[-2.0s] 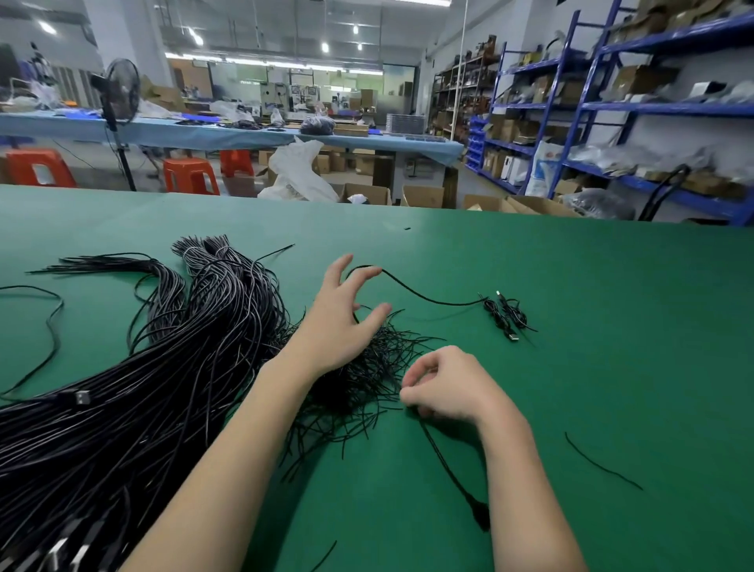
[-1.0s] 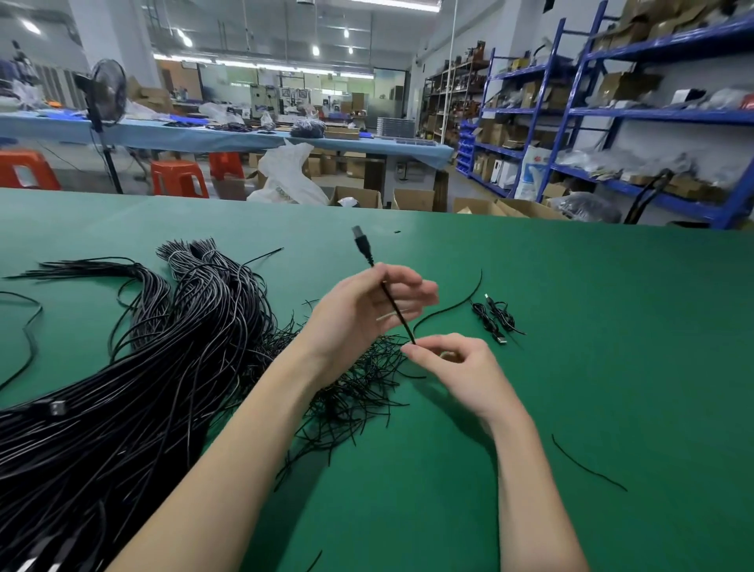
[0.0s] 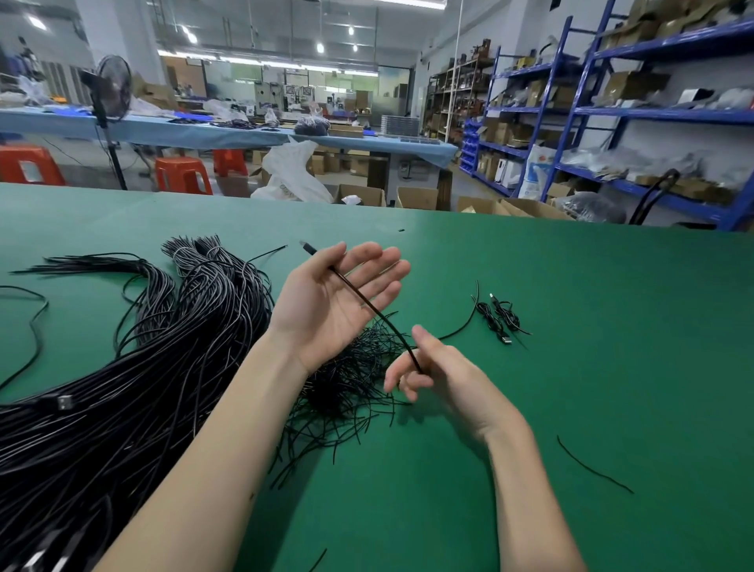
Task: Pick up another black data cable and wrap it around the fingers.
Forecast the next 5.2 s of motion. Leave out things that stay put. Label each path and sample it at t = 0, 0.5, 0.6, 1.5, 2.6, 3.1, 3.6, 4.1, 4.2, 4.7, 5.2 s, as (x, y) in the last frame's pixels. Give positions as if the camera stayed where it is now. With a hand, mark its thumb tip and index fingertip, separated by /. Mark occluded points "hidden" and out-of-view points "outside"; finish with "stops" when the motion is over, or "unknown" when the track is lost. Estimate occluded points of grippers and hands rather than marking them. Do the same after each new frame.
black USB data cable: (406, 351) (379, 335) (376, 334) (383, 333) (389, 349) (386, 314) (387, 316) (370, 326) (372, 333) (385, 347) (386, 334)
left hand: (357, 247)/(388, 255) (371, 250)/(408, 275) (367, 242)/(411, 276) (397, 313)/(395, 387) (403, 326)/(396, 392) (374, 279)/(409, 311) (374, 272)/(410, 290) (367, 265)/(426, 294) (378, 273)/(433, 311) (404, 320)/(406, 376) (392, 291)/(418, 338)
right hand: (402, 331)/(382, 388) (378, 331)/(366, 370) (374, 332)/(360, 373) (387, 334)/(394, 324) (387, 355)/(389, 359) (390, 312)/(386, 304) (391, 311)/(383, 314) (382, 350)/(383, 370) (384, 357)/(388, 372) (409, 354)/(395, 347) (396, 324)/(397, 318)

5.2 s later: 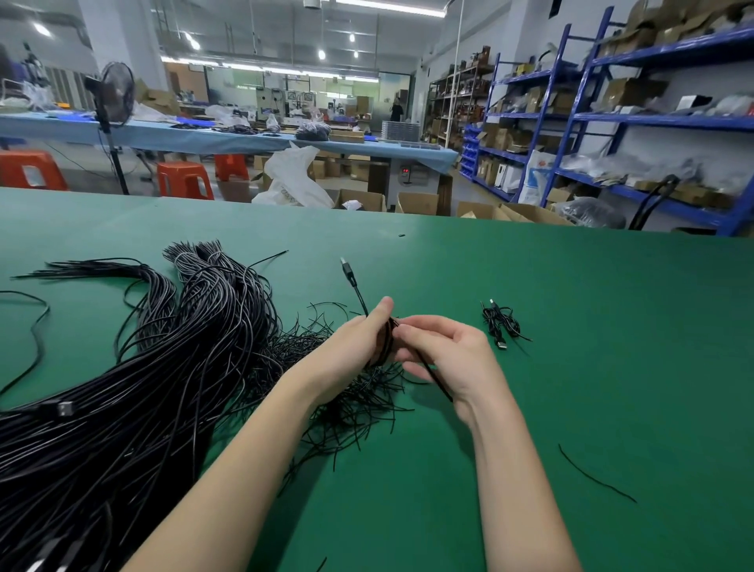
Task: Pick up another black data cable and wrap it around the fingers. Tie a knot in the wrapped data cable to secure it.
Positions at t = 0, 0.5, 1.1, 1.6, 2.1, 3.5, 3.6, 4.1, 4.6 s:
black USB data cable: (386, 341) (380, 342) (382, 339) (381, 335) (420, 346) (401, 385) (401, 382) (414, 361) (415, 352)
left hand: (392, 298)/(418, 345) (385, 299)/(422, 335) (379, 294)/(424, 323) (393, 295)/(401, 321) (434, 349)/(455, 335) (426, 353)/(401, 378) (422, 348)/(402, 373) (429, 352)/(414, 358) (429, 370)/(417, 363)
right hand: (396, 331)/(397, 325) (418, 321)/(418, 317) (391, 354)/(399, 352) (387, 368)/(396, 369) (408, 314)/(410, 333) (420, 369)/(415, 359) (414, 369)/(413, 360) (423, 345)/(417, 340) (429, 324)/(437, 329)

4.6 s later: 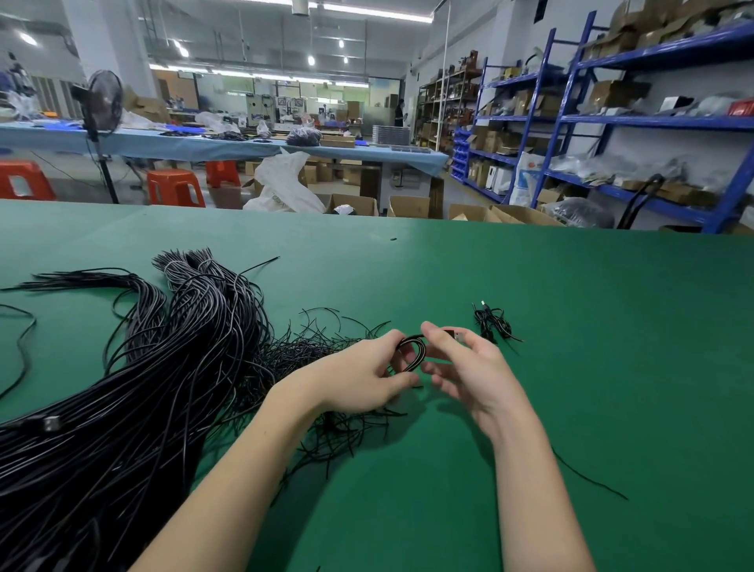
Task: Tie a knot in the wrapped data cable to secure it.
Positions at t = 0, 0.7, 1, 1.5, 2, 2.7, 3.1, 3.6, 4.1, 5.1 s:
black USB data cable: (406, 356) (398, 367) (397, 366) (403, 356) (408, 355) (344, 330) (348, 333) (377, 329) stops
black twist tie: hidden hidden hidden hidden hidden hidden (384, 371) (372, 324) (385, 338) (393, 355)
left hand: (421, 373)/(409, 367) (418, 368)/(415, 391) (418, 365)/(409, 387) (416, 356)/(400, 378) (410, 352)/(406, 373) (350, 317)/(355, 327) (351, 321)/(358, 331) (377, 328)/(380, 351) (381, 331)/(376, 357) (379, 326)/(383, 353)
right hand: (420, 327)/(428, 332) (404, 333)/(401, 348) (406, 328)/(400, 345) (420, 330)/(414, 353) (422, 332)/(415, 353) (370, 389)/(373, 377) (389, 368)/(390, 373) (393, 330)/(393, 329) (390, 343)/(388, 339) (393, 355)/(393, 354)

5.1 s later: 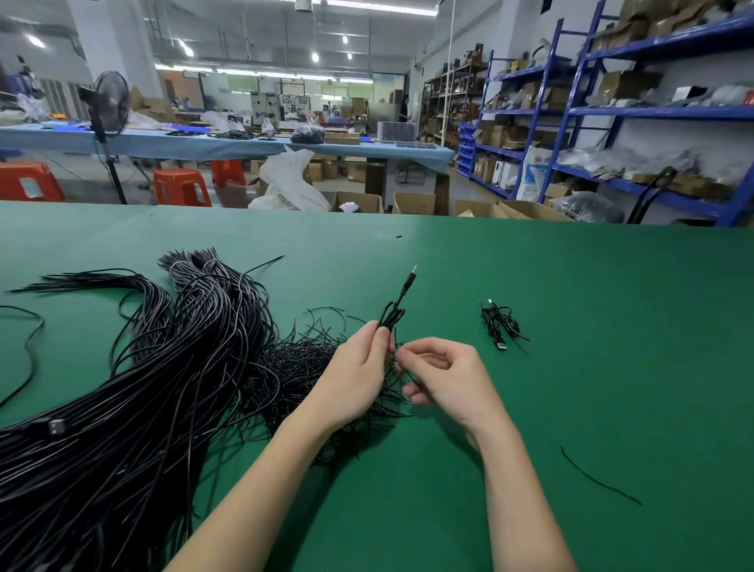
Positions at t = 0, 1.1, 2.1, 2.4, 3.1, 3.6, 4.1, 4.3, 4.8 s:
black USB data cable: (386, 328) (399, 339) (394, 342) (396, 343) (392, 341) (401, 352) (417, 392) (423, 396) (416, 385)
black twist tie: (398, 356) (394, 336) (387, 344) (392, 345) (392, 349) (403, 368) (425, 371) (428, 372) (425, 367)
left hand: (384, 327)/(388, 354) (401, 342)/(389, 366) (387, 333)/(383, 367) (390, 325)/(393, 355) (387, 318)/(401, 341) (402, 324)/(408, 334) (429, 368)/(414, 397) (432, 373)/(420, 402) (426, 353)/(413, 375)
right hand: (398, 355)/(398, 355) (402, 346)/(402, 354) (385, 353)/(397, 363) (402, 365)/(395, 366) (396, 364)/(392, 364) (405, 370)/(402, 370) (411, 399)/(403, 393) (420, 405)/(415, 405) (416, 400)/(413, 405)

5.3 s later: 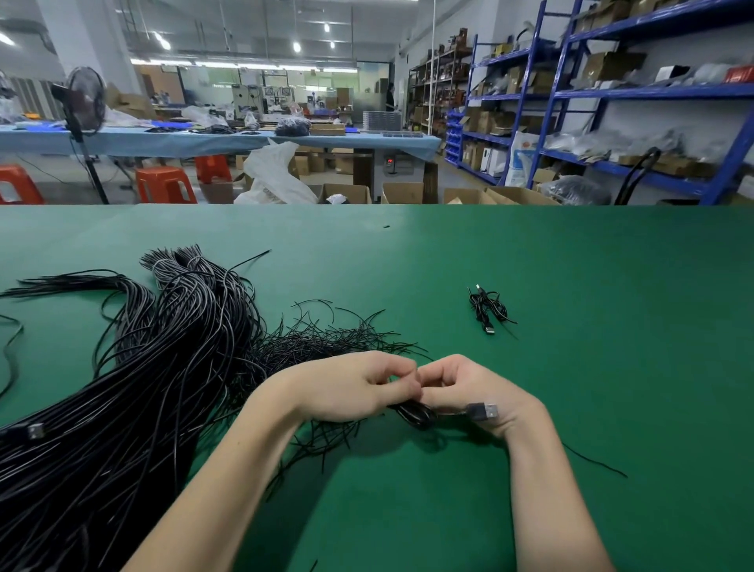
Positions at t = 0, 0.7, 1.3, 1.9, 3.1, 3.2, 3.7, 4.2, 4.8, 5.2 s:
black USB data cable: (410, 407) (406, 379) (402, 362) (401, 363) (385, 305) (385, 306) (389, 306) (396, 309) (398, 324) (400, 324)
black twist tie: (407, 354) (401, 354) (394, 338) (395, 337) (388, 308) (391, 310) (389, 315) (390, 314) (393, 331) (394, 331)
left hand: (425, 387)/(394, 403) (414, 361)/(385, 379) (403, 345)/(382, 358) (401, 347)/(382, 361) (380, 306)/(378, 329) (384, 306)/(381, 330) (387, 314)/(382, 325) (385, 327)/(386, 321) (393, 337)/(392, 324) (391, 338)/(393, 329)
right hand: (405, 399)/(395, 402) (401, 355)/(401, 359) (394, 344)/(396, 343) (398, 341)/(395, 354) (393, 305)/(389, 306) (396, 303)/(392, 305) (387, 315)/(381, 321) (387, 319)/(388, 331) (393, 340)/(393, 343) (392, 341)/(392, 339)

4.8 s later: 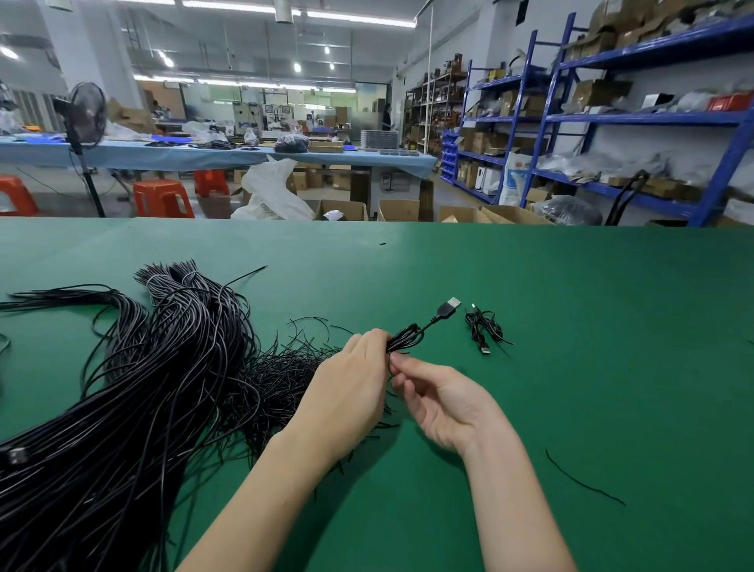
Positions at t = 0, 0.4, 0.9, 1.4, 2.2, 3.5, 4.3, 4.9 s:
black USB data cable: (394, 346) (395, 346) (384, 356) (364, 339) (377, 325) (373, 339) (383, 327) (398, 340)
black twist tie: (389, 353) (389, 353) (383, 361) (363, 350) (378, 334) (379, 338) (389, 329) (399, 350)
left hand: (389, 359)/(388, 345) (387, 360)/(388, 351) (383, 361)/(379, 377) (361, 335)/(364, 360) (378, 329)/(382, 348) (383, 341)/(381, 343) (386, 339)/(392, 325) (397, 349)/(406, 332)
right hand: (388, 362)/(388, 365) (387, 363)/(387, 362) (386, 362)/(392, 362) (367, 359)/(366, 351) (378, 339)/(369, 340) (392, 339)/(386, 334) (391, 324)/(380, 325) (400, 347)/(392, 353)

